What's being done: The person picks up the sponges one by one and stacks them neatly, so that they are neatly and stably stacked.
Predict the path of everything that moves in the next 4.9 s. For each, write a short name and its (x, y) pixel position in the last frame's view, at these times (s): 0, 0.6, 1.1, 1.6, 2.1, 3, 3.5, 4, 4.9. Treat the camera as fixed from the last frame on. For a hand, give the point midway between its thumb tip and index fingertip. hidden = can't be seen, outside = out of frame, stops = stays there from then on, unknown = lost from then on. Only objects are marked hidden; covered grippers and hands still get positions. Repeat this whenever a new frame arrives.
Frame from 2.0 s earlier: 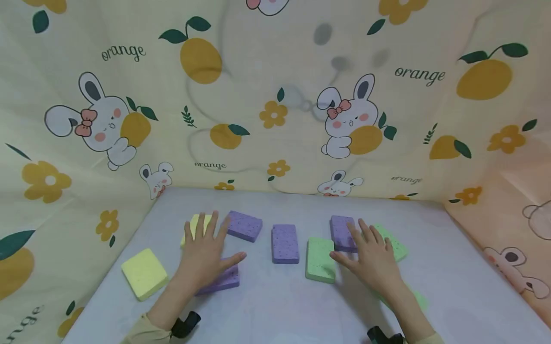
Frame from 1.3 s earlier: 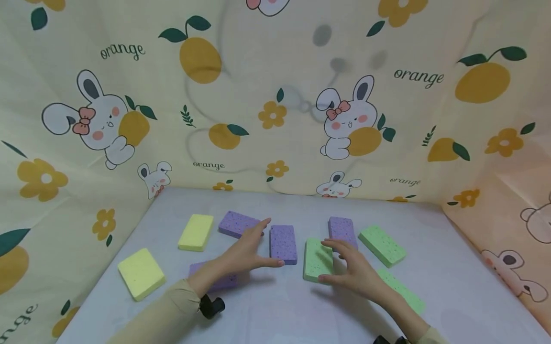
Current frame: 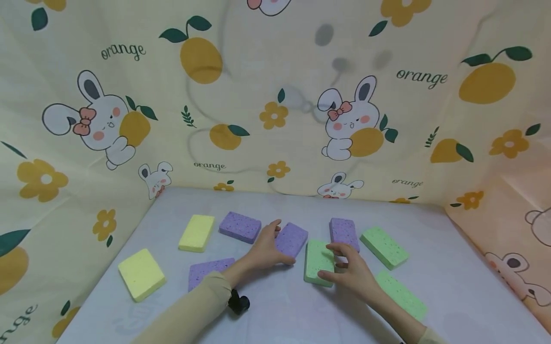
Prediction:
purple sponge: (291, 241) (283, 251) (278, 272) (278, 272) (278, 272) (278, 273) (278, 273) (278, 274) (275, 278)
green sponge: (319, 262) (319, 262) (320, 262) (317, 262) (312, 261) (311, 259) (311, 260) (316, 259) (290, 263)
left hand: (293, 238) (280, 247) (275, 267) (272, 268) stops
right hand: (328, 259) (330, 259) (331, 255) (327, 260) (323, 259) (320, 264) (321, 265) (328, 258) (306, 260)

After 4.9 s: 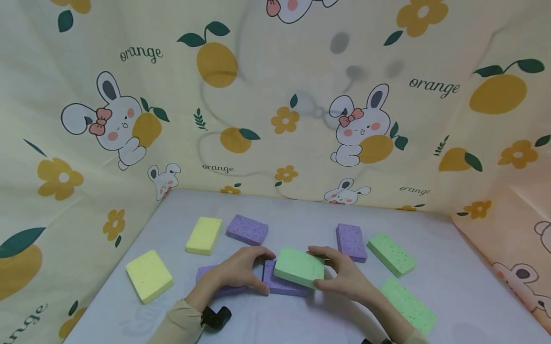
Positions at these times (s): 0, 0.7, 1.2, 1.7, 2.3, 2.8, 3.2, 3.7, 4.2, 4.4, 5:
green sponge: (300, 268) (292, 270) stops
right hand: (316, 265) (308, 268) (304, 268) (303, 269) (302, 270) (301, 273) stops

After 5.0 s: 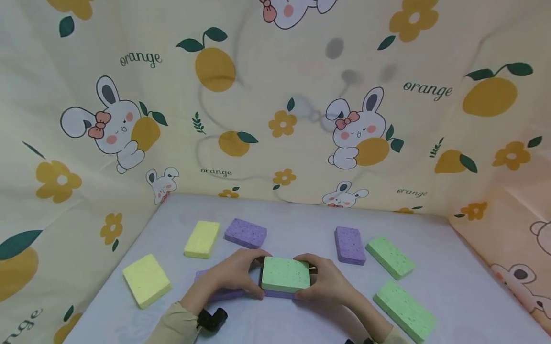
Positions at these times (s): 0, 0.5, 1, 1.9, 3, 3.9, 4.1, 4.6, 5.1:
purple sponge: (218, 285) (218, 285) (219, 283) (218, 284) hidden (220, 281) (220, 278) (226, 273) (269, 263)
left hand: (274, 275) (229, 270) (220, 278) (217, 281) unknown

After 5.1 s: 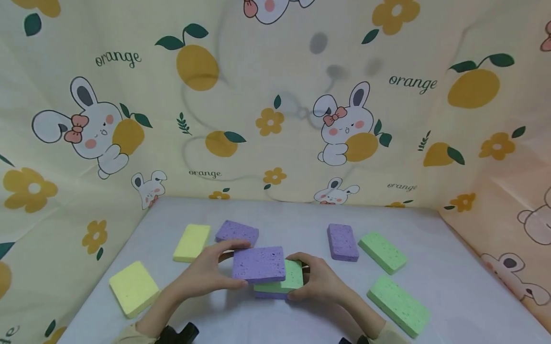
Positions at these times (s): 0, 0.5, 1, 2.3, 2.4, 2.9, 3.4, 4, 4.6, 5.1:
purple sponge: (259, 265) (278, 267) stops
left hand: (252, 263) (274, 264) (272, 265) stops
right hand: (292, 277) (293, 276) (292, 277) (293, 277) (292, 277) (292, 278) (293, 278) (292, 278) (336, 277) (398, 280)

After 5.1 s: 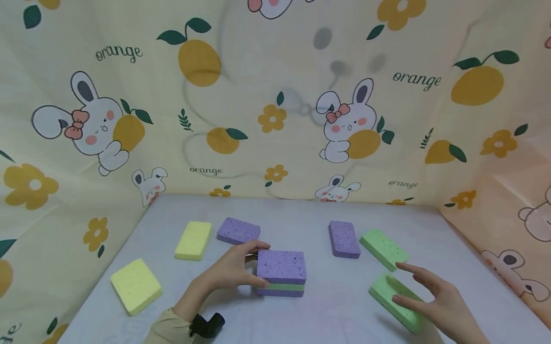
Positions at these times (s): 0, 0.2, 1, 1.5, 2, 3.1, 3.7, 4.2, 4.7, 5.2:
purple sponge: (282, 267) (282, 266) (282, 266) (282, 267) (282, 267) (282, 267) (282, 267) (281, 267) (277, 270) (281, 280)
green sponge: (399, 302) (399, 302) (400, 303) (400, 302) (399, 299) (388, 286) (359, 277) (329, 263) (300, 259) (282, 260)
right hand: (400, 278) (410, 282) (404, 291) (402, 292) (402, 289) (392, 278) (367, 273) (339, 260) (310, 256) (292, 254)

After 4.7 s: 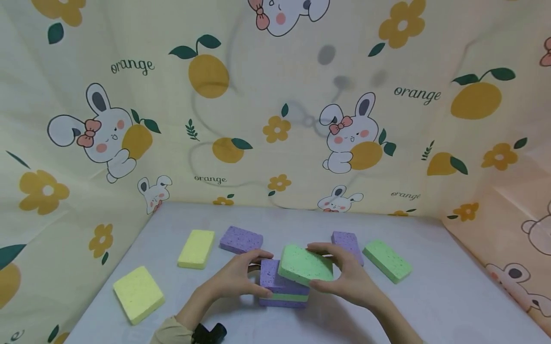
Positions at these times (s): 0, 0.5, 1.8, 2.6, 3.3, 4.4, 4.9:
purple sponge: (281, 279) (284, 289) stops
green sponge: (306, 266) (288, 266) stops
left hand: (277, 273) (277, 274) (278, 276) (278, 275) (278, 275) (267, 265) (240, 239)
right hand: (314, 264) (296, 262) (294, 269) stops

